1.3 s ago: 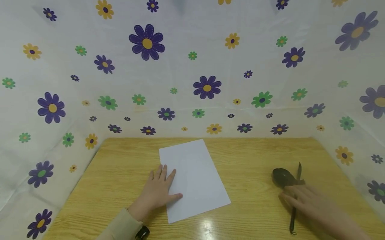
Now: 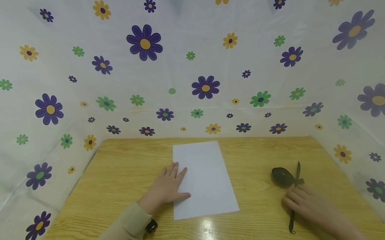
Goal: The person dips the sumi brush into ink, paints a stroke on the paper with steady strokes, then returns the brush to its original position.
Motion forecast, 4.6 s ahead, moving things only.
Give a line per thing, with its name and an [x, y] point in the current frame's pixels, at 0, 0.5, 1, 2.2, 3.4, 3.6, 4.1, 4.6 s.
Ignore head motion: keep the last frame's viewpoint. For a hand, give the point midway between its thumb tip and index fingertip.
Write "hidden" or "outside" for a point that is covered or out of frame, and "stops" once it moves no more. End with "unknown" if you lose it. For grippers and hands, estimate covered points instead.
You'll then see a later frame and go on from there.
white sheet of paper: [203, 177] [207, 178] [211, 178] [213, 179] stops
dark sumi calligraphy brush: [295, 197] [295, 197] [294, 196] [307, 180] [322, 173] stops
right hand: [288, 199] [289, 198] [290, 198] [306, 180] [312, 168] stops

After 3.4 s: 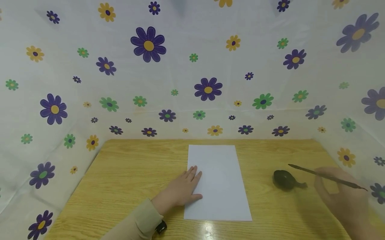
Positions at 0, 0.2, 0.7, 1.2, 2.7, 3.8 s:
dark sumi calligraphy brush: [325, 176] [326, 176] [327, 175] [326, 174] [337, 174] [347, 178]
right hand: [316, 171] [316, 172] [317, 173] [317, 171] [328, 172] [345, 174]

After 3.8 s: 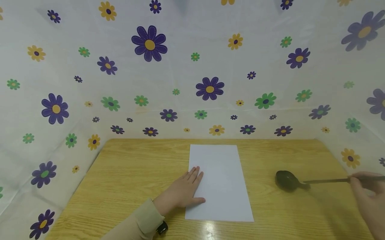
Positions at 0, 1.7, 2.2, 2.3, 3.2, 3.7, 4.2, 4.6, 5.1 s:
dark sumi calligraphy brush: [351, 179] [355, 180] [343, 178] [344, 178] [348, 167] [330, 157] [307, 150] [286, 151] [263, 152]
right hand: [350, 176] [354, 175] [338, 174] [340, 174] [344, 164] [324, 152] [299, 147] [281, 148] [261, 150]

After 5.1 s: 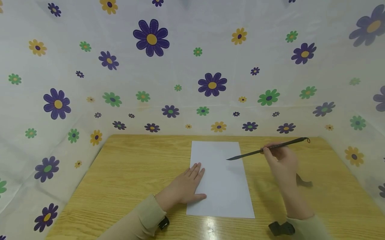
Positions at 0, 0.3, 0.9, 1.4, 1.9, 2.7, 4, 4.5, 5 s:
dark sumi calligraphy brush: [265, 150] [255, 150] [244, 153] [240, 154] [236, 154] [237, 154] [254, 155] [259, 156] [264, 158]
right hand: [263, 147] [253, 147] [242, 150] [238, 150] [236, 152] [237, 151] [253, 152] [258, 154] [261, 156]

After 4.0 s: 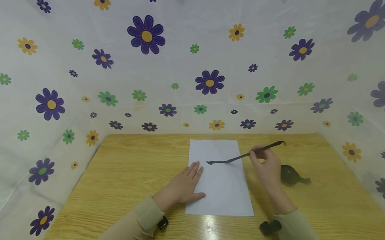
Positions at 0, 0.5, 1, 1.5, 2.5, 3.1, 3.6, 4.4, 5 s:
dark sumi calligraphy brush: [253, 153] [258, 154] [262, 155] [263, 156] [265, 149] [275, 148] [287, 148] [309, 153] [327, 156]
right hand: [251, 150] [256, 152] [260, 154] [260, 154] [264, 147] [273, 145] [283, 145] [302, 150] [319, 153]

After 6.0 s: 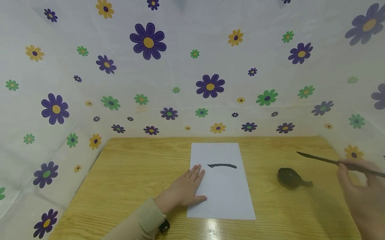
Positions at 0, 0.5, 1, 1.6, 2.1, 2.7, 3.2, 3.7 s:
dark sumi calligraphy brush: [343, 165] [338, 176] [320, 186] [316, 192] [309, 191] [306, 194] [304, 198] [304, 197]
right hand: [335, 161] [327, 172] [313, 186] [314, 195] [303, 192] [305, 197] [301, 199] [300, 198]

